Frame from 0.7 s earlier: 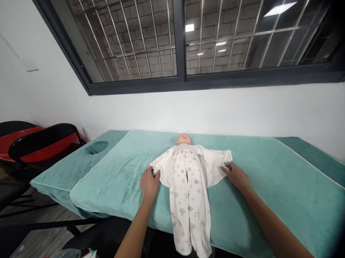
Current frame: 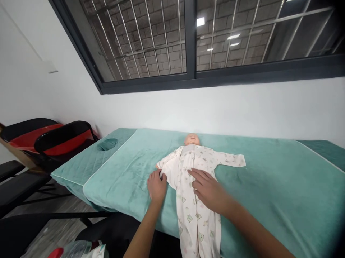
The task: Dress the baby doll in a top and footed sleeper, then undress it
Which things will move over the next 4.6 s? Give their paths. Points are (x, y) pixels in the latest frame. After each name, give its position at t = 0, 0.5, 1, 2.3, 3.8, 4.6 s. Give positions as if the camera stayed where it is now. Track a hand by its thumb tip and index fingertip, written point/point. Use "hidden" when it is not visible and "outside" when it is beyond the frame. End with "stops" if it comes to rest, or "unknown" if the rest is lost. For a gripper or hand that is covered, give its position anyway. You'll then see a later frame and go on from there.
white patterned baby top: (194, 160) (194, 161) (189, 164) (189, 165) (196, 164) (196, 166)
left hand: (163, 175)/(162, 171) (163, 175)/(162, 171) (163, 176)/(163, 171) (192, 180)/(199, 178) (160, 163)/(159, 157) (153, 162)/(155, 159)
right hand: (199, 188)/(193, 189) (201, 185)/(202, 192) (188, 165)/(187, 162) (190, 152)/(185, 152) (237, 158)/(243, 157) (244, 160)/(242, 158)

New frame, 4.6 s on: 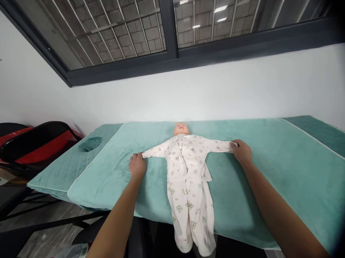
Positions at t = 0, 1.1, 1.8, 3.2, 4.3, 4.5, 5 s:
left hand: (141, 158)/(143, 154) (179, 136)/(181, 136) (180, 131)/(180, 133) (179, 132)/(179, 132) (181, 134)/(183, 131) (180, 136)/(182, 130) (178, 137)/(181, 130)
right hand: (233, 144)/(231, 143) (178, 138)/(186, 142) (184, 131)/(186, 136) (183, 132)/(183, 136) (181, 137)/(182, 134) stops

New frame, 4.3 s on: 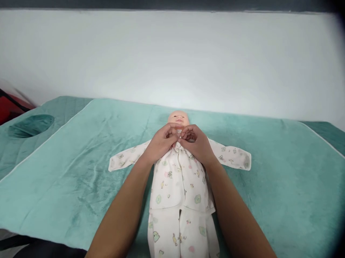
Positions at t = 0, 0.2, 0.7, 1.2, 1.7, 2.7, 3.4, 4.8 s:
left hand: (181, 135)/(184, 129) (180, 137)/(184, 127) (176, 138)/(182, 127) (180, 135)/(180, 135) (177, 133)/(178, 134) (179, 134)/(179, 133) stops
right hand: (180, 140)/(183, 135) (181, 140)/(181, 134) (182, 140)/(180, 132) (187, 132)/(188, 134) (184, 134)/(183, 138) (183, 134)/(180, 134) (179, 141)/(173, 141) (180, 139)/(181, 134)

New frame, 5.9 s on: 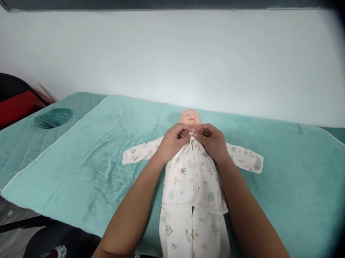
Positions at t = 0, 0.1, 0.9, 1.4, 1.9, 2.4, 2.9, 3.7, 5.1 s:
left hand: (190, 136)/(192, 133) (191, 136)/(193, 135) (192, 136)/(192, 137) (191, 133)/(192, 133) (192, 134)/(191, 135) (190, 134)/(188, 136) (191, 144)/(191, 145) (193, 149)/(192, 149) (195, 145)/(191, 149)
right hand: (194, 135)/(197, 132) (195, 135)/(197, 132) (194, 135)/(196, 134) (195, 137)/(194, 131) (196, 137)/(194, 131) (195, 134)/(195, 131) (188, 149)/(201, 154) (196, 148)/(198, 153) (196, 152)/(197, 146)

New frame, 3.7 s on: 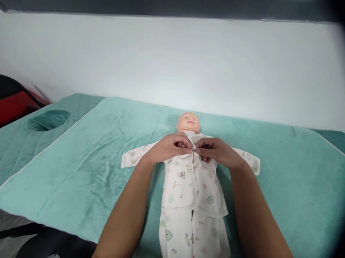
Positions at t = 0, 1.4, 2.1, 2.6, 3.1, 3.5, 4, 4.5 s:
left hand: (192, 151)/(192, 152) (194, 147)/(191, 152) (192, 149)/(192, 151) (193, 148)/(186, 148) (189, 169)/(188, 167) (193, 181)/(193, 178) (190, 178)/(188, 175) (187, 176)/(185, 171)
right hand: (196, 151)/(197, 155) (195, 155)/(196, 149) (193, 154)/(196, 146) (194, 151)/(198, 147) (191, 165)/(207, 169) (200, 171)/(207, 174) (195, 177)/(203, 187) (193, 175)/(199, 186)

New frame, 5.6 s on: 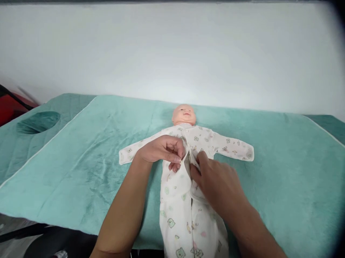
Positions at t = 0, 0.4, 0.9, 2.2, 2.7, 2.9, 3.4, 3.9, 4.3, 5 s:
left hand: (180, 162)/(179, 158) (184, 161)/(181, 158) (189, 163)/(189, 159) (193, 168)/(190, 159) (189, 165)/(188, 160) (189, 165)/(187, 162) (185, 167)/(190, 162) (181, 167)/(188, 164) (180, 157)/(184, 156) (170, 197)/(166, 186)
right hand: (197, 166)/(201, 170) (198, 162)/(200, 165) (191, 167)/(195, 175) (185, 170)/(189, 175) (186, 168)/(194, 174) (187, 167)/(194, 174) (191, 169)/(196, 173) (189, 167)/(190, 173) (193, 162)/(197, 169) (207, 195)/(210, 197)

